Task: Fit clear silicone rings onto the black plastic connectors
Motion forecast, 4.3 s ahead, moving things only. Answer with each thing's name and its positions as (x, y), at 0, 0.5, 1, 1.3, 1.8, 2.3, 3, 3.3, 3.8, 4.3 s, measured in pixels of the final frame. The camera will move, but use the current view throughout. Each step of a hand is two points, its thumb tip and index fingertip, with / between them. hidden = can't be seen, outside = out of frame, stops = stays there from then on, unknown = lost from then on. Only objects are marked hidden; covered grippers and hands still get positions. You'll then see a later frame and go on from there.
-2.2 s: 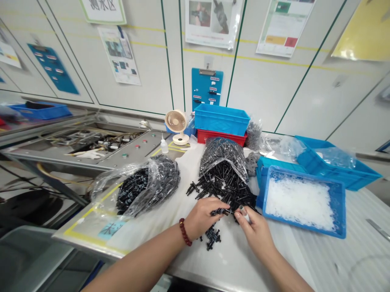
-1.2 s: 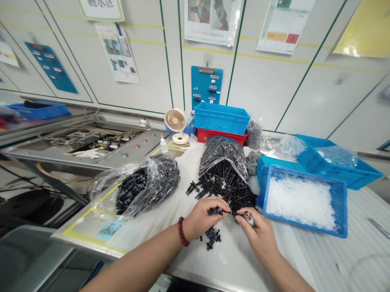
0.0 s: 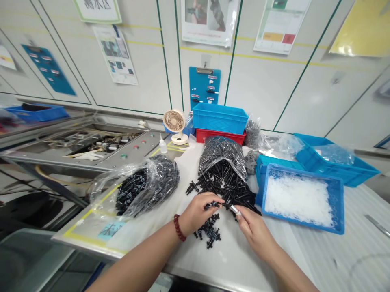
silver metal ring-fitting tool: (235, 211) (232, 214) (231, 216) (230, 216) (231, 216) (236, 221) (238, 211) (240, 207) stops
handful of black plastic connectors: (213, 204) (216, 210) (216, 209) (217, 210) (218, 211) (219, 214) (212, 200) (202, 191) hidden hidden
small heap of ringed black connectors: (210, 231) (210, 231) (210, 231) (210, 231) (210, 231) (210, 231) (210, 231) (210, 231) (218, 246) (232, 246)
left hand: (219, 204)/(225, 204) (217, 211)/(226, 210) (220, 211)/(226, 211) (221, 213)/(227, 213) (222, 213)/(227, 213) (223, 216)/(229, 216) (223, 205)/(225, 200) (216, 195)/(211, 193) (220, 253)/(221, 209) (223, 231)/(229, 222)
right hand: (239, 214)/(230, 211) (237, 219)/(229, 220) (235, 220)/(227, 219) (234, 221)/(226, 221) (233, 219)/(234, 228) (231, 219)/(239, 230) (237, 212)/(238, 217) (238, 210)/(239, 217) (237, 210)/(236, 215) (239, 209)/(238, 213)

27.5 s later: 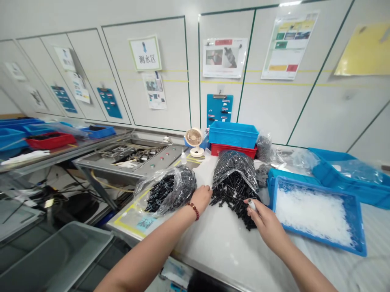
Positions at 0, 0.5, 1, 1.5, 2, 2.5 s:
black plastic connector: hidden (206, 196) (215, 196) (227, 196) (231, 197) (230, 200)
left hand: (209, 194)/(211, 196) (201, 194)/(208, 192) (206, 197)/(207, 200) (230, 199)/(231, 202) (239, 200)/(236, 200) (239, 203)/(234, 202)
right hand: (250, 207)/(244, 203) (247, 212)/(240, 205) (247, 210)/(239, 204) (249, 206)/(243, 199) (250, 205)/(250, 214) (248, 210)/(253, 220)

